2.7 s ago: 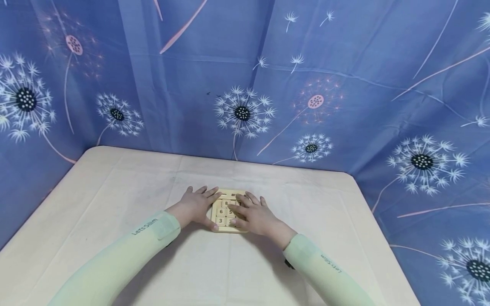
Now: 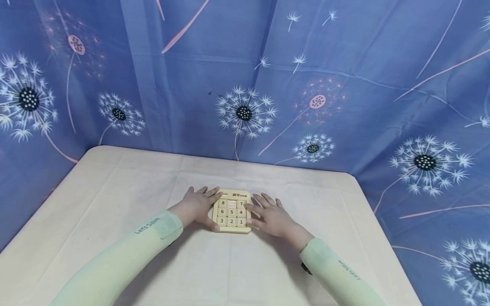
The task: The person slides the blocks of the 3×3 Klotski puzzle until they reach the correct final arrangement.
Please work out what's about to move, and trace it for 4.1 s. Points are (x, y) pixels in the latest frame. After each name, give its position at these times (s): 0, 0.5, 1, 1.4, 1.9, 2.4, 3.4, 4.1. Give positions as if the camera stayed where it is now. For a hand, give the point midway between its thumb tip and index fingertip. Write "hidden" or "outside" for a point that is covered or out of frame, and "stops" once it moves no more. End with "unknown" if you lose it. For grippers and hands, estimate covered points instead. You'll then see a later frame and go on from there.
right hand: (248, 212) (247, 213) (242, 213) (238, 212) (237, 212) (238, 211) (247, 223) (246, 219)

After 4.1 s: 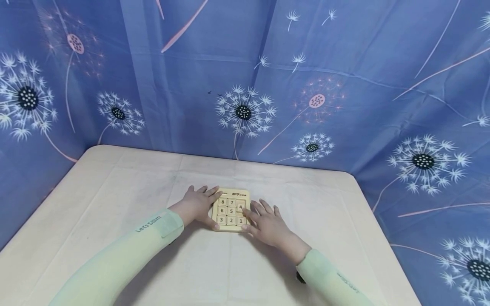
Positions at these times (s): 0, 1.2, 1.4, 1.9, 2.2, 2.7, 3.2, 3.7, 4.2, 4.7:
wooden number 1 tile: (240, 221) (240, 221) (240, 221) (240, 221) (240, 221) (240, 220) (240, 216) (241, 211) stops
right hand: (245, 218) (245, 213) (245, 212) (248, 225) (247, 232) (246, 231) (245, 227) (244, 223) stops

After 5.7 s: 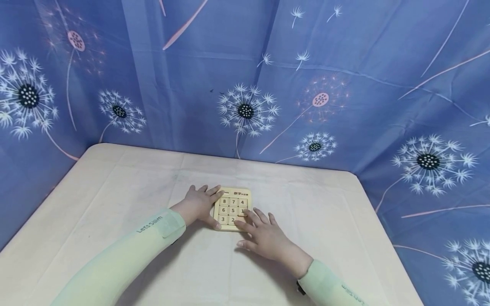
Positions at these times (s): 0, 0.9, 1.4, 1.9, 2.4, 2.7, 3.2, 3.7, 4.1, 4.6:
wooden number 3 tile: (223, 219) (223, 219) (223, 219) (223, 219) (223, 219) (224, 219) (226, 219) (231, 219) stops

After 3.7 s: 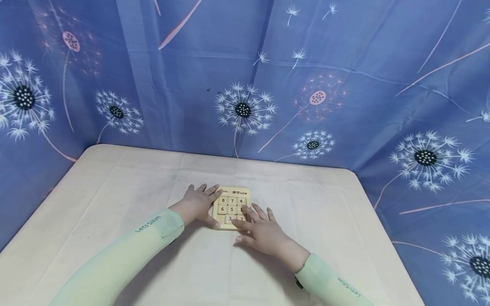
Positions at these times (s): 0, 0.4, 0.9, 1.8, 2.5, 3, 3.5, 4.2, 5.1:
right hand: (236, 230) (238, 230) (238, 231) (227, 220) (227, 224) (227, 229) unknown

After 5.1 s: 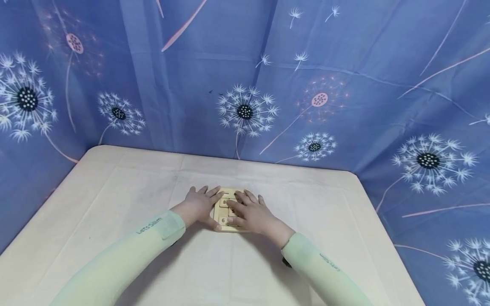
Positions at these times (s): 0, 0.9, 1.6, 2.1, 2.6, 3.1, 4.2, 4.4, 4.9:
right hand: (229, 210) (229, 210) (229, 210) (229, 211) (229, 213) (229, 215) (230, 220) (234, 216) (241, 212)

